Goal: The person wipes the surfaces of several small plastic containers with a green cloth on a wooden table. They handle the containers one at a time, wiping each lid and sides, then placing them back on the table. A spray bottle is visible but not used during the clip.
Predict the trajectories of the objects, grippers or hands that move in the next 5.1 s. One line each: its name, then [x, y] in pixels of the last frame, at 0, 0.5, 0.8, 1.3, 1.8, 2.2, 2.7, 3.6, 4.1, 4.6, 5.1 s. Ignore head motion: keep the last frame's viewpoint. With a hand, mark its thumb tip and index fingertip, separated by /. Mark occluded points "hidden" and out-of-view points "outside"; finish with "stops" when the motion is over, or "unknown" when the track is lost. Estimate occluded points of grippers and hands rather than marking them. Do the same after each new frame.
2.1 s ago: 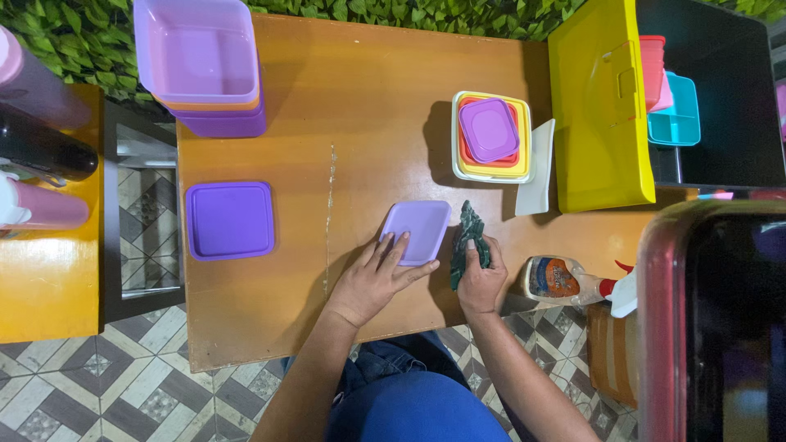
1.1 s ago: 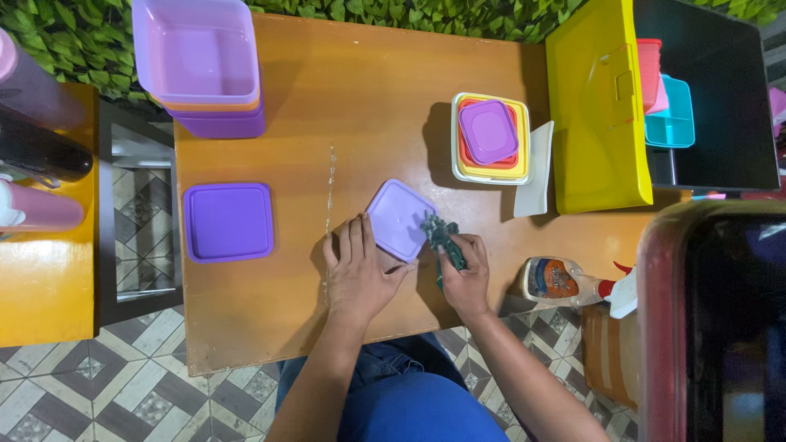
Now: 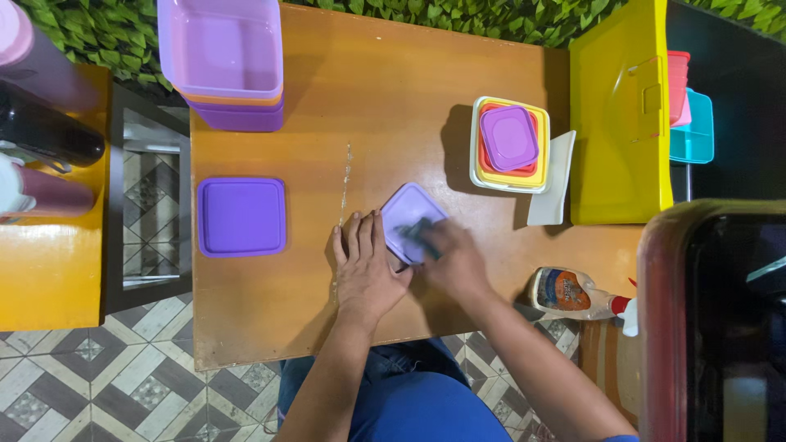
dark green cloth: [421, 236] [419, 229] [424, 215] [394, 232] [394, 223] [414, 187] [384, 223] [443, 229] [402, 191] [436, 212] [429, 260]
left hand: [413, 269]/[372, 211] [410, 268]/[371, 211] [418, 266]/[369, 211] [409, 265]/[373, 210] [413, 265]/[369, 212] [415, 267]/[372, 211] [398, 264]/[370, 211] [412, 269]/[376, 211] [410, 263]/[385, 214] [418, 264]/[382, 214] [417, 268]/[380, 221]
right hand: [420, 255]/[421, 233] [417, 246]/[416, 222] [419, 228]/[411, 206] [393, 240]/[393, 219] [395, 228]/[393, 211] [409, 194]/[415, 182] [385, 229]/[379, 209] [436, 234]/[441, 221] [406, 205]/[409, 185] [434, 224]/[439, 207] [433, 276]/[435, 258]

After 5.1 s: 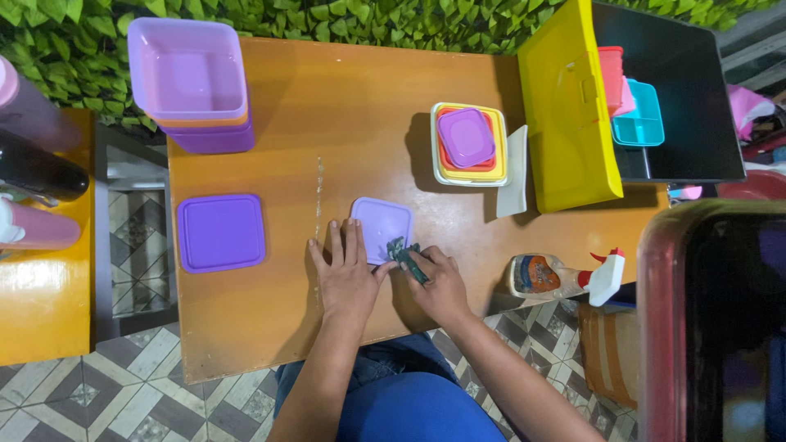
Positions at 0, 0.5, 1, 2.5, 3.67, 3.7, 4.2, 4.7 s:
lavender square lid: [382, 231] [364, 255] [358, 252] [226, 230] [221, 201] [221, 200] [223, 198] [225, 195]
dark green cloth: [407, 259] [437, 248] [476, 248] stops
left hand: [393, 265]/[354, 224] [363, 291]/[320, 257] [335, 283]/[300, 256] [179, 265]/[176, 256] [216, 287]/[207, 285] [216, 287]/[208, 285] [222, 285]/[215, 287] [226, 285]/[217, 286]
right hand: [409, 271]/[409, 254] [417, 270]/[444, 239] [384, 267]/[395, 239] [251, 243]/[261, 231] [235, 248]/[227, 228] [235, 246]/[227, 227] [241, 246]/[231, 219] [330, 281]/[323, 251]

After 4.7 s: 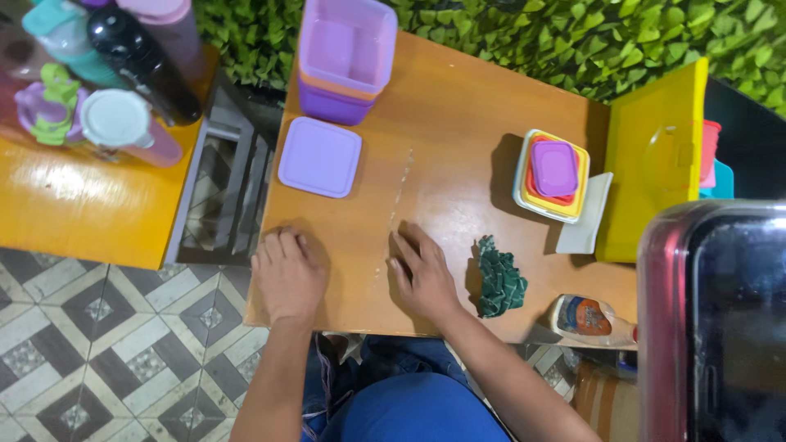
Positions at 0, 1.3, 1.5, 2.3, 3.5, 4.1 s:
small magenta lid: [554, 168] [558, 166] [555, 169] [476, 234] [483, 245] [471, 249]
left hand: [302, 240]/[294, 238] [312, 246]/[299, 233] [314, 247]/[305, 238] [383, 265]/[369, 236] [461, 275]/[458, 240] [453, 275]/[449, 242]
right hand: [395, 264]/[397, 234] [540, 199]/[557, 178] [538, 199]/[550, 182] [460, 268]/[465, 247] [479, 304]/[484, 282] [602, 317]/[652, 308]

